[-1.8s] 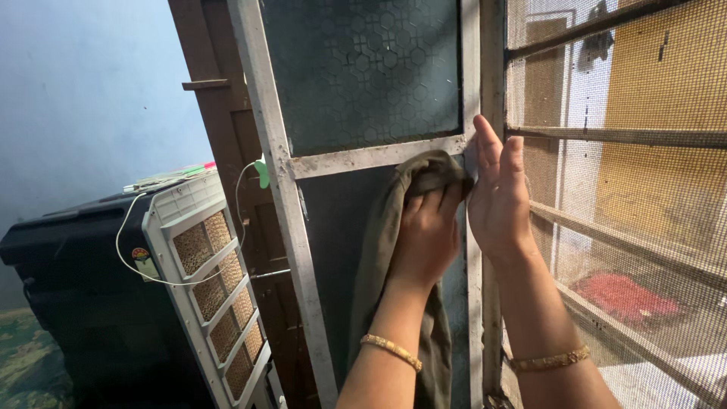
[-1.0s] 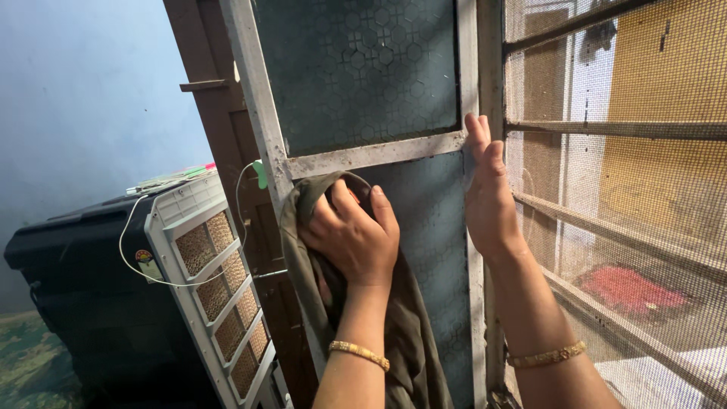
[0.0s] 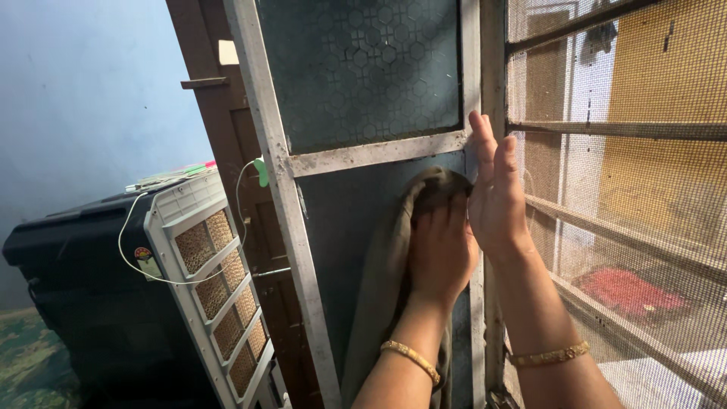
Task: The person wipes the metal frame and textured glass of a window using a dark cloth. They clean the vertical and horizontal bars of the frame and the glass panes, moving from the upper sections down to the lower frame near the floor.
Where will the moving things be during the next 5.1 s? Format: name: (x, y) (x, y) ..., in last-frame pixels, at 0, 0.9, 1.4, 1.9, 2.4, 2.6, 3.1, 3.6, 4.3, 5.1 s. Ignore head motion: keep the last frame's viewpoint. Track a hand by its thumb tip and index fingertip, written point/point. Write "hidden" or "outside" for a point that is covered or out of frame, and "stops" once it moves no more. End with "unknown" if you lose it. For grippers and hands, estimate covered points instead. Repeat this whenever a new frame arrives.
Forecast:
dark olive cloth: (389, 256) (339, 274) (369, 260) (382, 251) (344, 267) (339, 270) (346, 263) (341, 258) (344, 242) (334, 253)
left hand: (472, 218)/(462, 189) (392, 192)/(355, 183) (445, 200)/(412, 181) (463, 208)/(452, 186) (408, 193)/(375, 179) (392, 187)/(352, 179) (406, 191)/(368, 171) (406, 187)/(380, 167) (423, 179)/(405, 151) (411, 178)/(387, 156)
right hand: (515, 143)/(474, 117) (519, 145)/(478, 118) (524, 141)/(479, 118) (507, 143)/(474, 115) (503, 144)/(470, 117) (500, 142)/(467, 116) (501, 140)/(466, 113) (475, 152)/(459, 122) (451, 160)/(447, 128) (437, 164)/(443, 128)

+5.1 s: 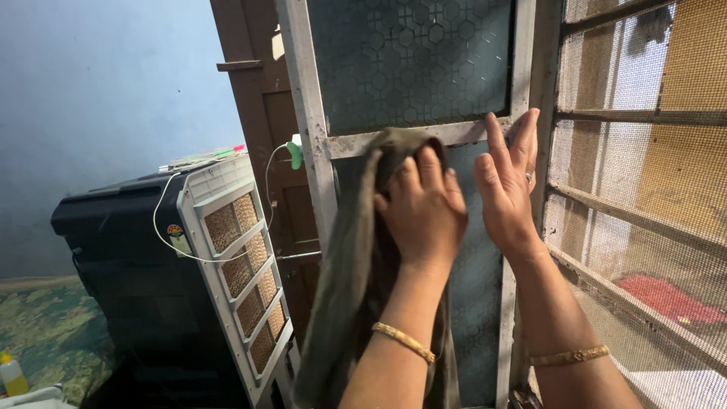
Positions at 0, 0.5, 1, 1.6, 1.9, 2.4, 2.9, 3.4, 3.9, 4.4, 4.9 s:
dark olive cloth: (363, 250) (351, 248) (352, 252) (340, 251) (349, 257) (342, 243) (342, 244) (367, 235) (331, 250) (368, 242) (377, 234)
left hand: (450, 174)/(424, 149) (423, 175)/(403, 149) (404, 163)/(369, 139) (401, 166)/(376, 143) (397, 169)/(359, 146) (429, 172)/(414, 141) (422, 164)/(393, 138) (451, 173)/(454, 133) (391, 156)/(365, 131) (463, 170)/(445, 140) (454, 181)/(444, 146)
right hand: (481, 159)/(488, 120) (452, 167)/(487, 119) (429, 208)/(433, 141) (426, 224)/(438, 140) (426, 224)/(448, 136) (443, 223)/(453, 127) (454, 223)/(468, 122) (458, 228)/(473, 127) (443, 223)/(485, 117) (448, 183)/(492, 103) (440, 187)/(484, 112)

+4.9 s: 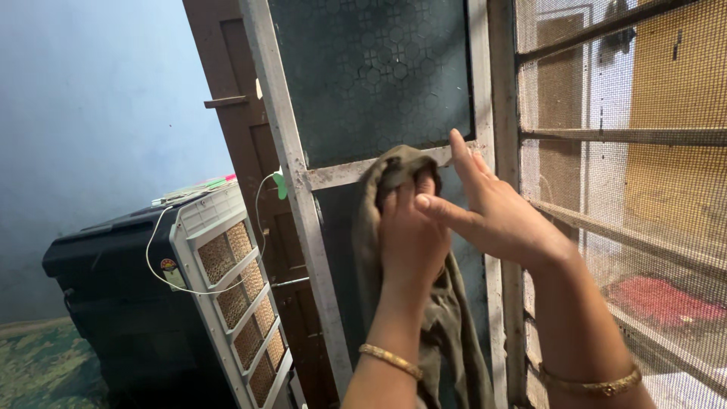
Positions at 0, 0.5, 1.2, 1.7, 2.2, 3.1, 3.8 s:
dark olive cloth: (370, 250) (399, 294) (437, 285) (426, 276) (434, 267) (388, 287) (428, 298)
left hand: (438, 198)/(427, 167) (372, 189)/(326, 170) (442, 195)/(423, 179) (390, 189)/(394, 179) (418, 183)/(410, 165) (353, 188)/(340, 185) (454, 206)/(442, 179)
right hand: (421, 204)/(461, 135) (409, 224)/(453, 138) (439, 194)/(437, 208) (430, 232)/(424, 241) (422, 193)/(445, 165) (383, 231)/(369, 181) (428, 213)/(452, 179)

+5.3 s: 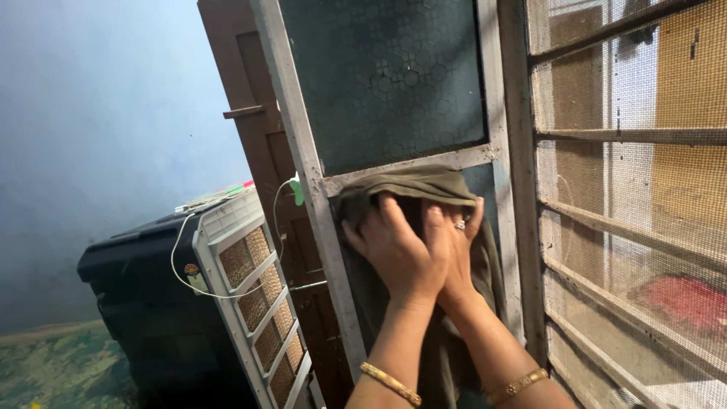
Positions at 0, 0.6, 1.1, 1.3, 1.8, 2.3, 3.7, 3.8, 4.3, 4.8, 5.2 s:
dark olive cloth: (437, 312) (412, 283) (446, 317) (413, 303) (418, 284) (408, 245) (445, 284) (458, 281) (480, 269) (429, 286) (406, 291)
left hand: (437, 211)/(387, 188) (478, 204)/(441, 173) (440, 196)/(404, 183) (389, 196)/(360, 181) (390, 175)/(361, 159) (474, 154)/(465, 130) (425, 174)/(394, 159) (449, 174)/(414, 155) (488, 174)/(483, 161) (419, 182)/(407, 191) (373, 177)/(364, 190)
right hand: (417, 223)/(427, 191) (455, 215)/(468, 179) (420, 238)/(442, 188) (401, 236)/(411, 193) (424, 231)/(416, 197) (466, 209)/(485, 174) (448, 228)/(449, 199) (455, 222)/(460, 186) (475, 214)/(484, 189) (429, 236)/(430, 215) (401, 254)/(407, 199)

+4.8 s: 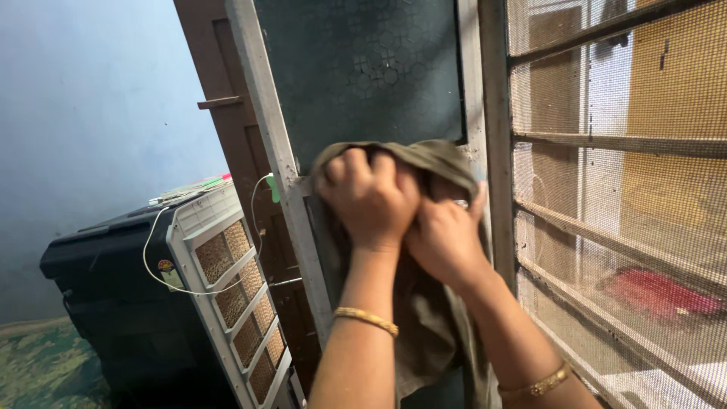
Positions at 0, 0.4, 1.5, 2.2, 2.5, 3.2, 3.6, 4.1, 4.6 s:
dark olive cloth: (407, 273) (382, 278) (460, 259) (391, 284) (423, 272) (446, 292) (427, 269) (424, 284) (441, 274)
left hand: (399, 163)/(386, 172) (350, 156)/(340, 170) (470, 147)/(456, 149) (369, 158)/(351, 164) (419, 156)/(400, 132) (480, 168)/(466, 163) (425, 129)/(408, 106) (403, 154)/(380, 150) (453, 171)/(439, 167)
right hand: (410, 221)/(411, 199) (378, 240)/(387, 181) (451, 197)/(469, 158) (391, 237)/(399, 217) (419, 214)/(435, 187) (431, 219)/(447, 191) (418, 227)/(437, 176) (424, 228)/(439, 178) (441, 205)/(471, 167)

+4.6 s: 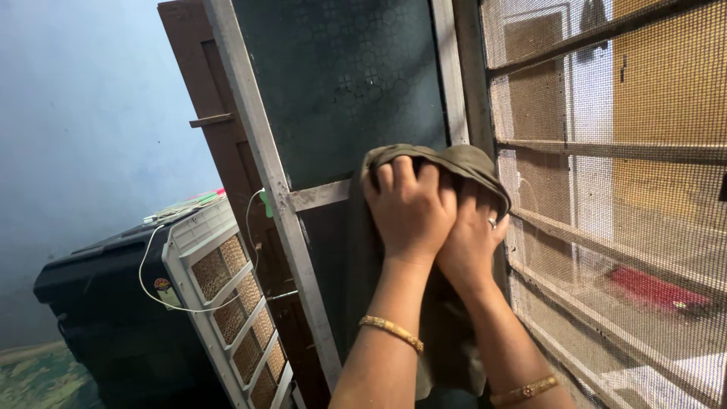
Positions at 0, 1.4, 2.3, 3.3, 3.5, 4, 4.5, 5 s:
dark olive cloth: (437, 278) (404, 306) (405, 298) (441, 280) (431, 279) (387, 295) (390, 307) (427, 290)
left hand: (443, 178)/(431, 174) (387, 184)/(369, 193) (414, 188)/(401, 192) (435, 190)/(438, 175) (437, 194)/(437, 176) (383, 192)/(363, 195) (375, 195)/(348, 197) (422, 188)/(408, 192)
right hand: (435, 211)/(462, 173) (410, 253)/(425, 197) (416, 241)/(447, 211) (445, 218)/(481, 193) (439, 228)/(460, 194) (395, 259)/(400, 208) (405, 257)/(400, 219) (427, 221)/(449, 185)

